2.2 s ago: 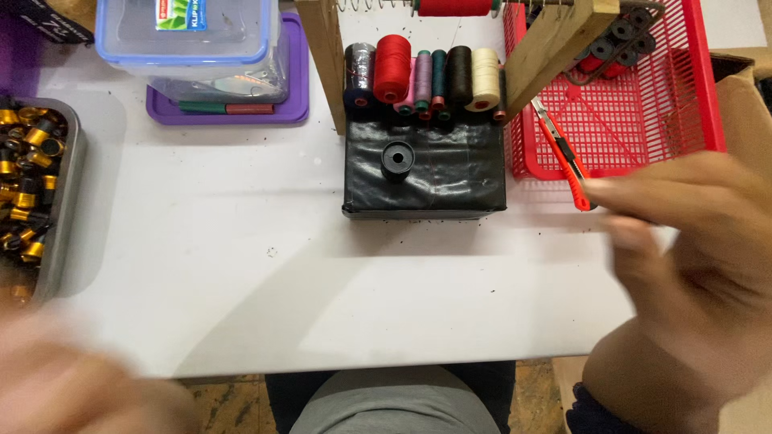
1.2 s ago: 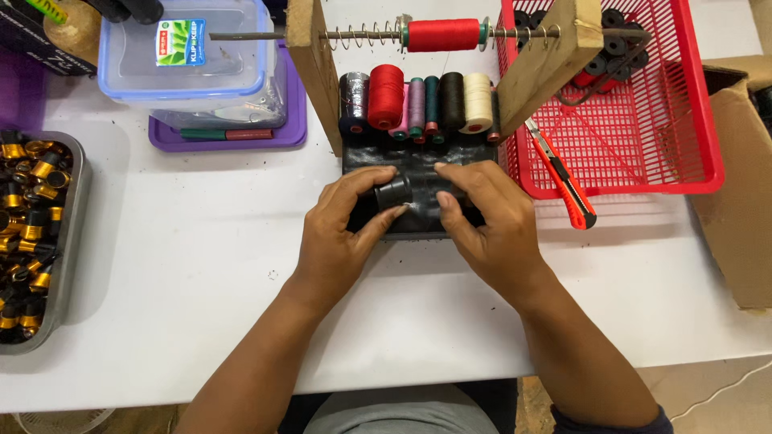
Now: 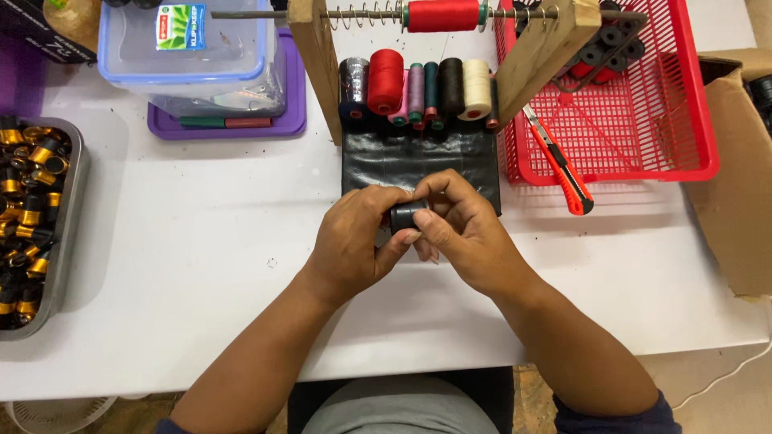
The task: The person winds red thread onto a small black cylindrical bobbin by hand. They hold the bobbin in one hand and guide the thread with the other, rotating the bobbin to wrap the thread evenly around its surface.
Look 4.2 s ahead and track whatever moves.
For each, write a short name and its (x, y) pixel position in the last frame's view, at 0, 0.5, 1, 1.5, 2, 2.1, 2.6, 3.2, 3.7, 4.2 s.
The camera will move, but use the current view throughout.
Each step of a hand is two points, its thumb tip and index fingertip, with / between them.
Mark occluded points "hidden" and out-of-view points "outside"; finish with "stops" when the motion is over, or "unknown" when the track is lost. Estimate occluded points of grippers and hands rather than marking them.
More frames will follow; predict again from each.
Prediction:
small black cylindrical bobbin: (409, 217) (409, 216) (412, 216) (409, 211) (413, 218) (425, 207) (568, 132) (562, 134) (523, 147) (416, 224)
left hand: (417, 234)/(409, 194) (419, 232)/(407, 196) (420, 234)/(406, 198) (419, 230)/(405, 196) (420, 237)/(407, 196) (417, 243)/(405, 175) (418, 234)/(410, 211) (409, 217)/(409, 214) (410, 216)/(400, 223) (379, 202)/(372, 212)
right hand: (423, 213)/(414, 198) (422, 213)/(411, 199) (423, 220)/(414, 202) (427, 218)/(418, 200) (428, 222)/(420, 200) (445, 214)/(435, 190) (584, 149)/(596, 130) (574, 146)/(588, 133) (532, 161)/(538, 134) (420, 242)/(417, 215)

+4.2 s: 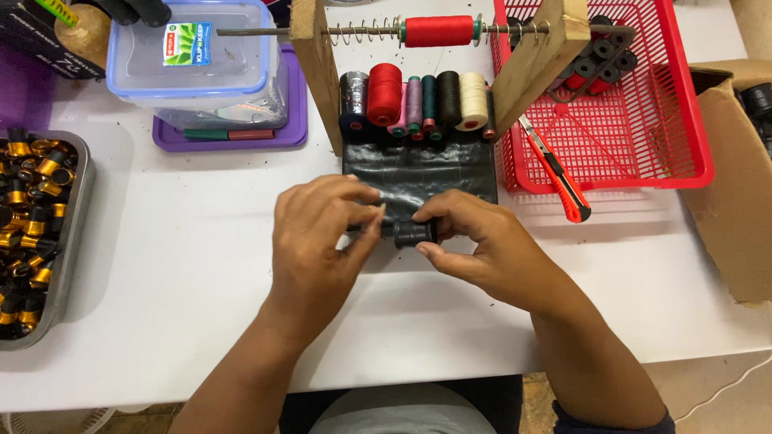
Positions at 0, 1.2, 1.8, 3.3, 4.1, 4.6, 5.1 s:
small black cylindrical bobbin: (415, 233) (431, 260) (456, 254) (406, 232) (409, 237) stops
left hand: (378, 211)/(371, 221) (396, 218)/(406, 209) (411, 225)/(404, 229) (380, 221)/(398, 216) (385, 224)/(404, 221) (389, 227)/(405, 222) (394, 231)/(406, 228)
right hand: (419, 251)/(416, 223) (444, 281)/(438, 238) (469, 274)/(468, 241) (419, 234)/(408, 220) (413, 241)/(408, 223) stops

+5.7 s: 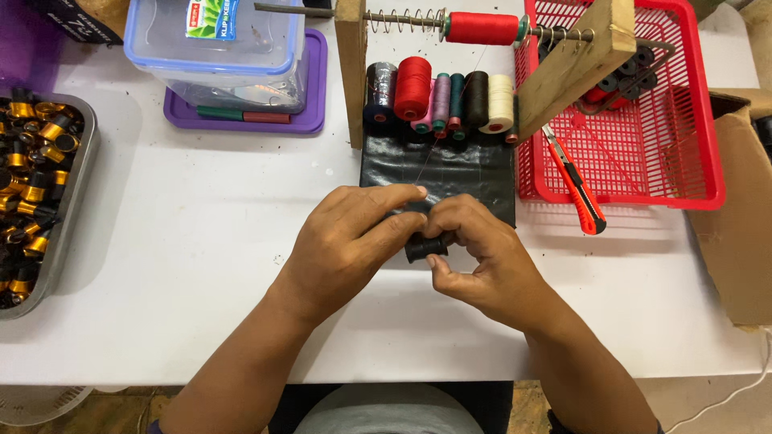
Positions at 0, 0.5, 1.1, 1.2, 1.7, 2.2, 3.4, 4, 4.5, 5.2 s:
small black cylindrical bobbin: (426, 247) (422, 251) (426, 258) (428, 261) (506, 191) (482, 185) (489, 181) (461, 199) (429, 230) (415, 243)
left hand: (415, 220)/(420, 222) (412, 213)/(415, 212) (413, 215)/(419, 213) (417, 217)/(422, 216) (439, 235)/(442, 234) (452, 253)/(455, 250) (452, 259)/(453, 257) (441, 259)/(449, 259) (414, 224)/(419, 219) (411, 207)/(416, 203)
right hand: (430, 254)/(425, 233) (427, 261)/(423, 240) (429, 270)/(430, 247) (434, 272)/(434, 250) (514, 203)/(527, 180) (489, 195)/(498, 174) (502, 187)/(506, 166) (458, 208)/(472, 189) (423, 239)/(425, 218) (420, 254)/(418, 234)

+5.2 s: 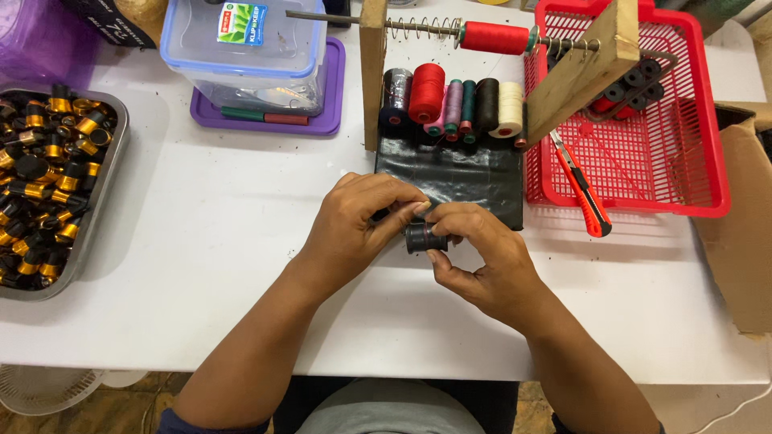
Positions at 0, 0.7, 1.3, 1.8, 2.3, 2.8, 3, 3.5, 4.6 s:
small black cylindrical bobbin: (426, 237) (448, 232) (480, 186) (449, 205) (430, 230) (425, 241) (428, 242) (432, 242) (448, 214)
left hand: (424, 203)/(428, 199) (429, 205)/(435, 205) (451, 236)/(459, 234) (432, 222)/(443, 219) (426, 211)/(431, 208) (416, 216)/(425, 216) (420, 217)/(429, 215) (429, 213)/(435, 210) (433, 216)/(447, 200)
right hand: (431, 249)/(430, 228) (452, 247)/(465, 225) (488, 195)/(502, 181) (450, 217)/(462, 197) (428, 238)/(430, 217) (432, 251)/(430, 232) (436, 254)/(439, 234) (438, 257)/(442, 233) (448, 227)/(460, 218)

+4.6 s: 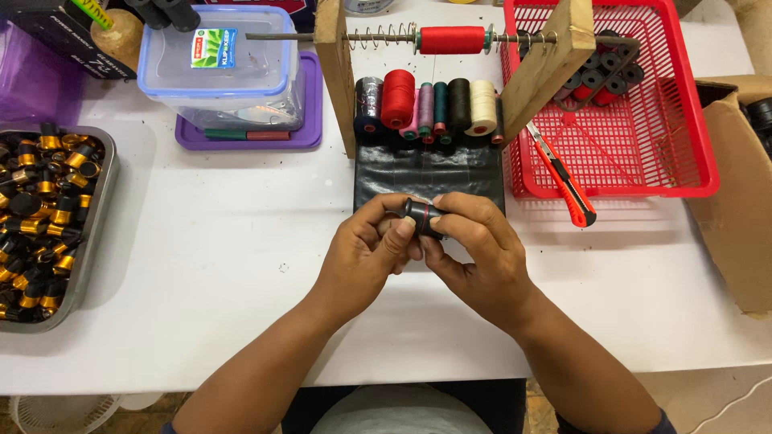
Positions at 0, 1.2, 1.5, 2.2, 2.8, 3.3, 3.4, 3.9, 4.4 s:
small black cylindrical bobbin: (423, 218) (421, 217) (424, 228) (496, 172) (428, 219) (433, 245) (440, 253) (510, 191) (459, 192)
left hand: (409, 221)/(424, 204) (419, 240)/(412, 194) (424, 252)/(420, 197) (427, 246)/(430, 243) (390, 221)/(388, 222) (391, 208)/(384, 210) (398, 220)/(386, 205) (416, 236)/(417, 217) (414, 245)/(416, 243)
right hand: (425, 231)/(433, 222) (455, 225)/(452, 189) (440, 246)/(436, 203) (520, 169)/(511, 160) (441, 221)/(440, 199) (444, 243)/(433, 222) (454, 247)/(437, 227) (542, 201)/(519, 173) (472, 198)/(476, 174)

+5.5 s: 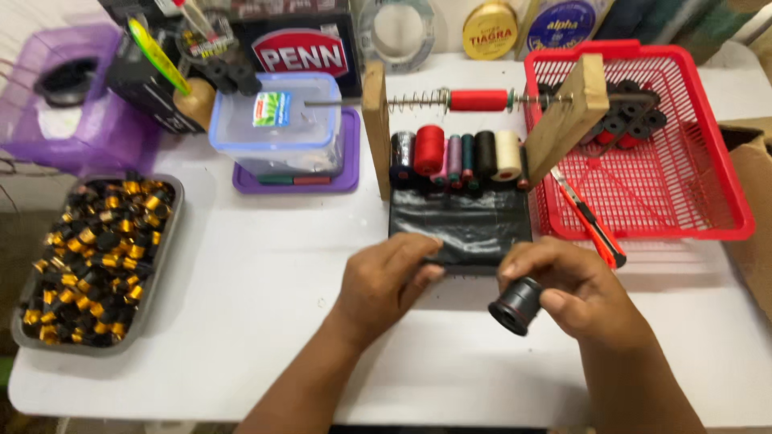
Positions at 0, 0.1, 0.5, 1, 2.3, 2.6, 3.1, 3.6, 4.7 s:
small black cylindrical bobbin: (516, 305) (537, 292) (556, 222) (550, 211) (487, 252) (481, 265) (473, 276) (490, 303) (547, 212)
left hand: (438, 270)/(436, 248) (448, 275)/(446, 251) (458, 271)/(458, 258) (453, 277)/(448, 282) (424, 277)/(419, 276) (425, 258)/(420, 258) (410, 240)/(406, 240) (437, 268)/(432, 241) (443, 269)/(444, 265)
right hand: (547, 295)/(514, 277) (571, 281)/(534, 265) (590, 231)/(565, 210) (575, 213)/(563, 203) (493, 247)/(500, 244) (482, 260)/(484, 248) (483, 277)/(473, 255) (495, 299)/(471, 280) (577, 209)/(559, 203)

